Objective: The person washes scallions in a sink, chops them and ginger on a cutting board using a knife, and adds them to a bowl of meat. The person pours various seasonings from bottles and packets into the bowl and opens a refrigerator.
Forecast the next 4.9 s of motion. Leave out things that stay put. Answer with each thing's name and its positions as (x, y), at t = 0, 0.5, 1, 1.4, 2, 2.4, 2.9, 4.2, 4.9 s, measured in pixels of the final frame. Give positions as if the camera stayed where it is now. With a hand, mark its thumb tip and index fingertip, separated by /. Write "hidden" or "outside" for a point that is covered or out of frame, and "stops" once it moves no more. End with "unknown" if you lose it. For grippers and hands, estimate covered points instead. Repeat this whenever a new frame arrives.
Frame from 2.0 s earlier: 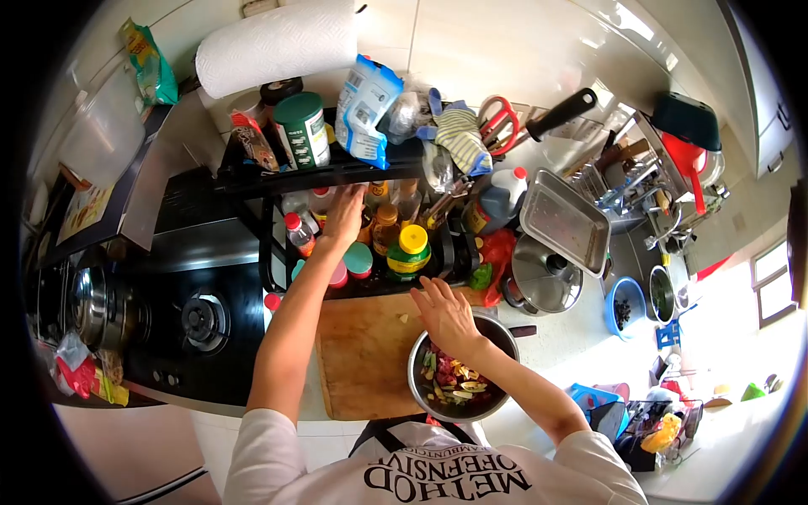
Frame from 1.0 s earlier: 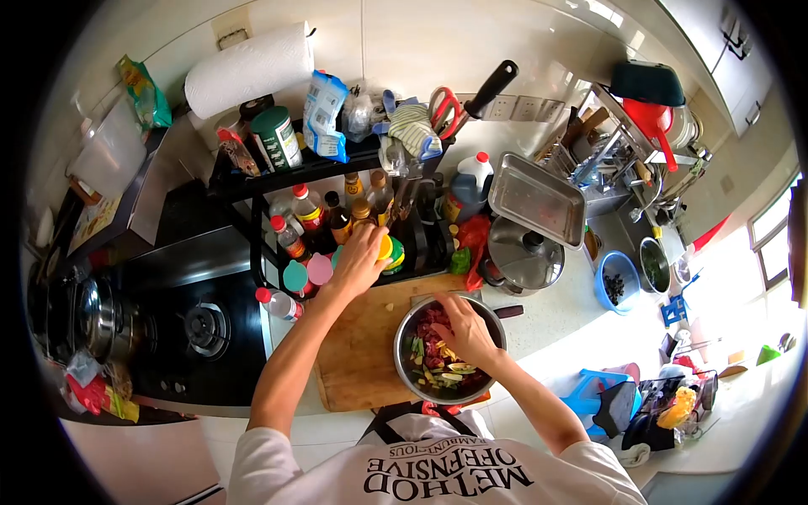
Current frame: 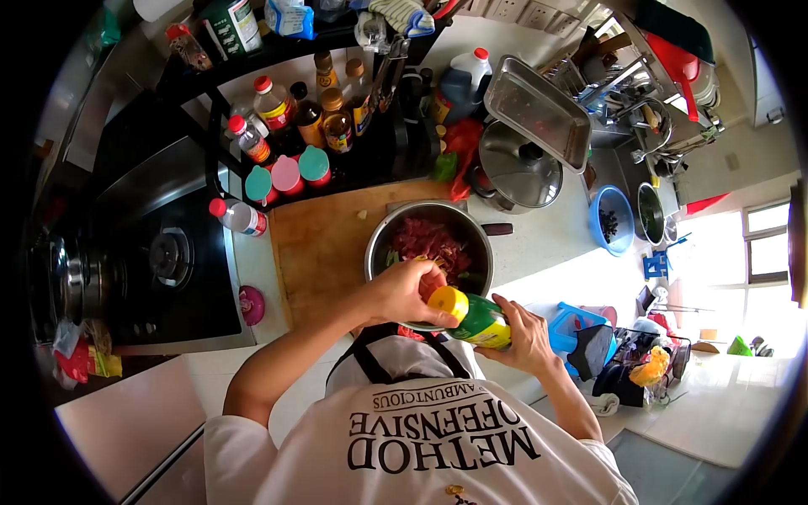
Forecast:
green squeeze bottle with yellow cap: (477, 319) (497, 327) (500, 324) (497, 321) (501, 323) (506, 326) (487, 313) (364, 138) (358, 143)
left hand: (452, 325)/(442, 292) (477, 282)/(474, 262) (457, 259)/(444, 239) (481, 310)/(490, 317) (484, 313)/(493, 317) (493, 319)/(500, 321) (482, 319)/(474, 292) (378, 149)/(348, 116) (276, 196)/(269, 177)
right hand: (479, 349)/(497, 294) (491, 345)/(510, 295) (490, 326)/(498, 300) (483, 310)/(485, 302) (491, 313)/(493, 298) (499, 316)/(500, 303) (490, 329)/(494, 285) (718, 277)/(559, 439) (659, 412)/(524, 456)

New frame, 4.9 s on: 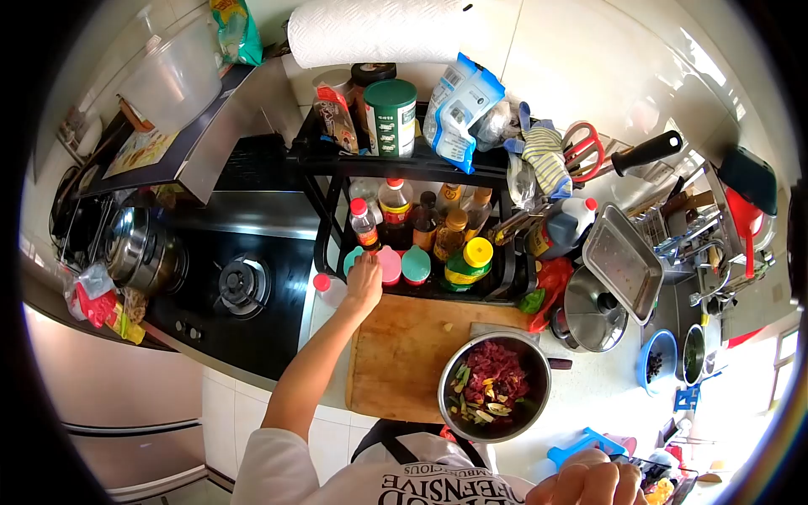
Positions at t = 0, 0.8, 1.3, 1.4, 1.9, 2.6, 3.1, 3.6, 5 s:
blue and white seasoning bag: (460, 110) (468, 90) (583, 337) (572, 380) (541, 427) (554, 429) (554, 437) (555, 440) (593, 438)
left hand: (373, 283)/(372, 263) (485, 125)/(457, 119) (590, 368)/(572, 378) (561, 395)/(542, 404) (476, 381)/(471, 393) (449, 401)/(445, 410) (443, 405)/(441, 414) (449, 411)/(445, 419) (474, 418)/(470, 423)
right hand: outside (476, 342)/(472, 322) (540, 377)/(590, 350) (545, 409)/(573, 386) (534, 442)/(546, 428) (545, 445)/(555, 432) (543, 455)/(555, 442) (543, 456)/(556, 442) (569, 459)/(561, 438)

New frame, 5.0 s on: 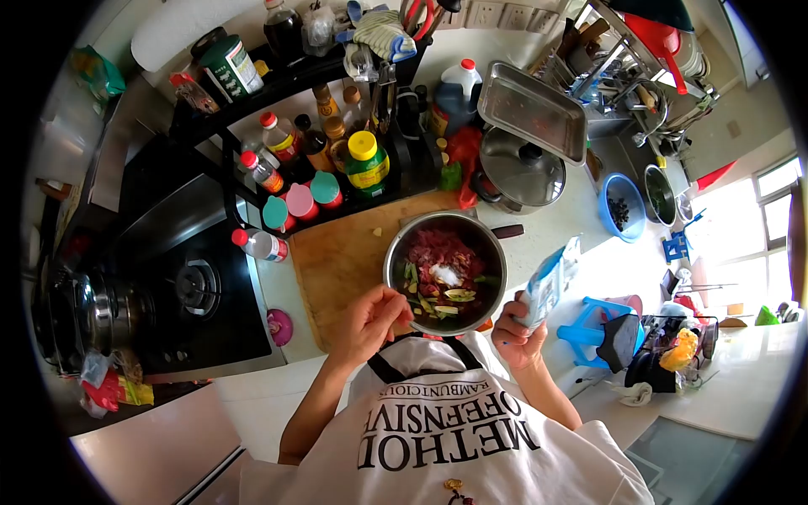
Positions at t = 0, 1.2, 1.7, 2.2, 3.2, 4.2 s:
blue and white seasoning bag: (550, 283) (281, 59) stops
green and white seasoning canister: (232, 69) (232, 69) (236, 71) (216, 80) (467, 344) (483, 293)
round green canister lid: (218, 52) (218, 52) (222, 53) (196, 82) (461, 346) (408, 301)
left hand: (401, 299)/(406, 308) (201, 72)/(212, 35) (214, 76)/(217, 33) (206, 102)/(195, 54) (463, 373)/(465, 324) (429, 314)/(408, 273)
right hand: (541, 319)/(522, 297) (467, 265)/(444, 249) (441, 266)/(420, 252) (439, 294)/(429, 272) (466, 360)/(465, 319) (479, 312)/(497, 272)

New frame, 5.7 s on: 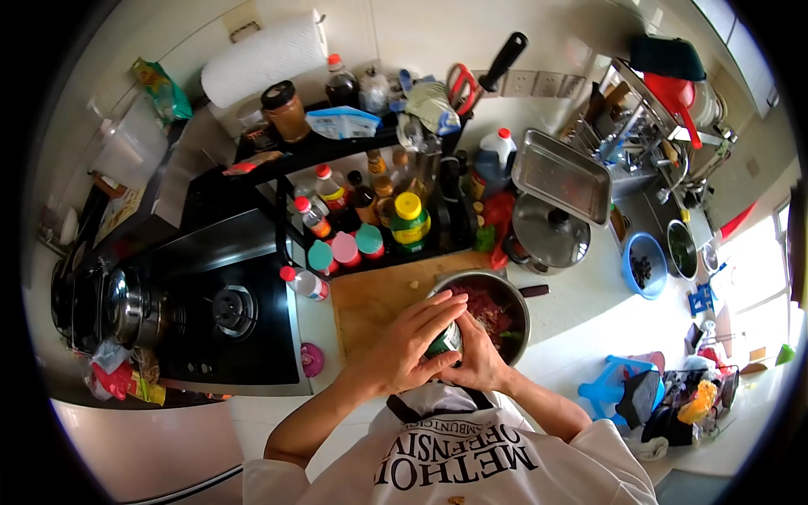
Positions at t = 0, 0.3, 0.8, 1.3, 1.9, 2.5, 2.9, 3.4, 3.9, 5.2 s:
green and white seasoning canister: (444, 340) (333, 227) (293, 122) stops
round green canister lid: (433, 338) (307, 225) (283, 106) stops
small red-topped spice packet: (252, 163) (252, 163) (252, 163) (252, 159) (505, 323) (525, 341) (515, 351) (481, 330) (244, 137) (253, 162)
left hand: (457, 356)/(465, 303) (333, 231)/(320, 187) (289, 128)/(281, 99) (238, 166)/(238, 155) (436, 308)/(436, 280) (418, 336)/(420, 321) (418, 346)/(420, 332) (452, 354)/(443, 317) (244, 142)/(246, 128) (378, 249)/(362, 229)
right hand: (432, 366)/(439, 304) (367, 288)/(393, 209) (422, 323)/(423, 284) (431, 340)/(430, 305) (505, 340)/(512, 322) (528, 357)/(532, 350) (520, 364)/(522, 357) (479, 345)/(465, 331) (426, 333)/(404, 319) (454, 330)/(441, 339)

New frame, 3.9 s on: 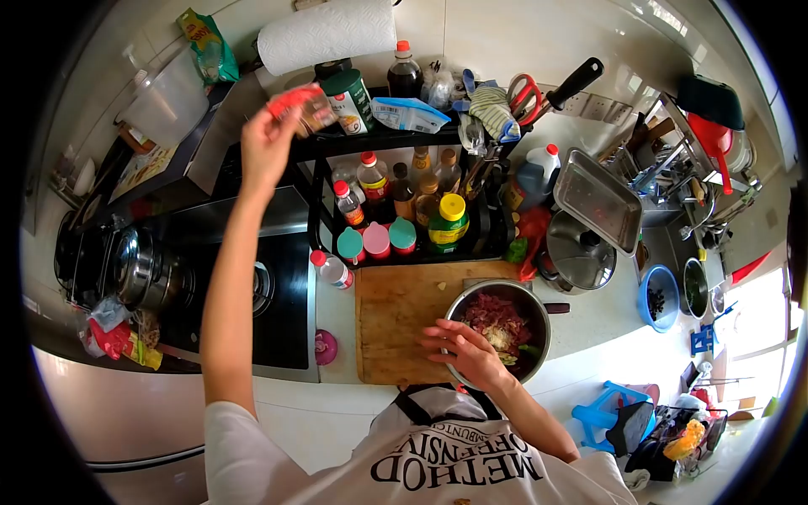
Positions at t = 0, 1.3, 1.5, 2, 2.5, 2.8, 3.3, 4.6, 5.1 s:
small red-topped spice packet: (300, 109) (301, 137) stops
dark bottle with black cap and yellow label: (403, 192) (403, 192) (403, 192) (403, 192) (393, 200) (389, 217) (403, 194) stops
red-capped sauce bottle with red and yellow label: (372, 179) (372, 179) (372, 179) (372, 179) (372, 179) (372, 179) (372, 179) (427, 298) (520, 369)
left hand: (302, 114)/(304, 100) (411, 245)/(397, 222) (410, 249)/(400, 224) (402, 187)/(394, 164) (389, 187)/(390, 170) (379, 183)/(378, 160) (400, 180)/(401, 164) (403, 269)/(405, 244) (501, 346)/(509, 329)
right hand: (462, 338)/(440, 322) (484, 338)/(469, 345) (494, 339)/(477, 346) (463, 357)/(452, 359) (445, 380)/(440, 376) (439, 353)/(439, 341) (494, 390)/(493, 382) (446, 349)/(478, 289) (515, 403)/(543, 349)

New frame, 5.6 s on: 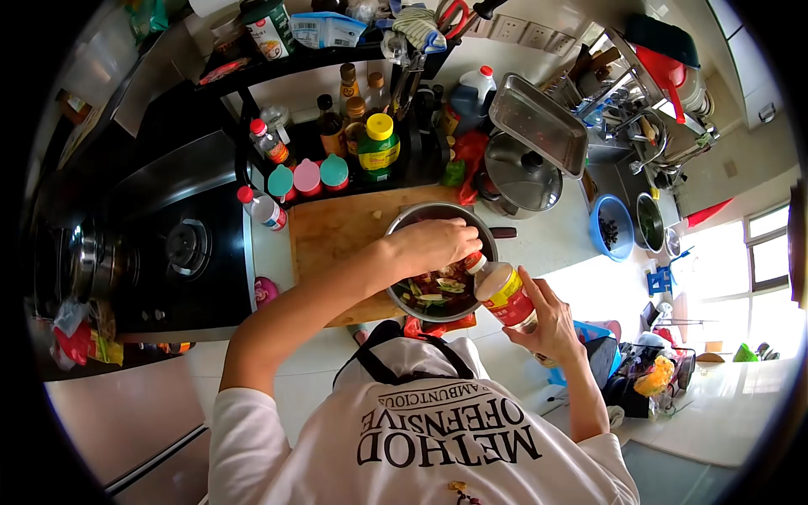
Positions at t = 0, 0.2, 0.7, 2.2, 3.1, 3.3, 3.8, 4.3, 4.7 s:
red-capped sauce bottle with red and yellow label: (506, 295) (497, 302) (495, 289) (292, 122) (298, 118) stops
left hand: (453, 252)/(469, 246) (459, 261)/(461, 259) (453, 257)/(462, 255) (286, 108)/(279, 92) (298, 122)/(288, 96) (329, 184)/(326, 158) (350, 380)/(343, 361) (259, 459)/(248, 448) (205, 472)/(194, 463)
right hand: (510, 330)/(522, 268) (509, 335)/(513, 275) (509, 321)/(505, 264) (439, 281)/(458, 243) (459, 301)/(468, 267) (471, 304)/(480, 271) (413, 311)/(405, 288) unknown

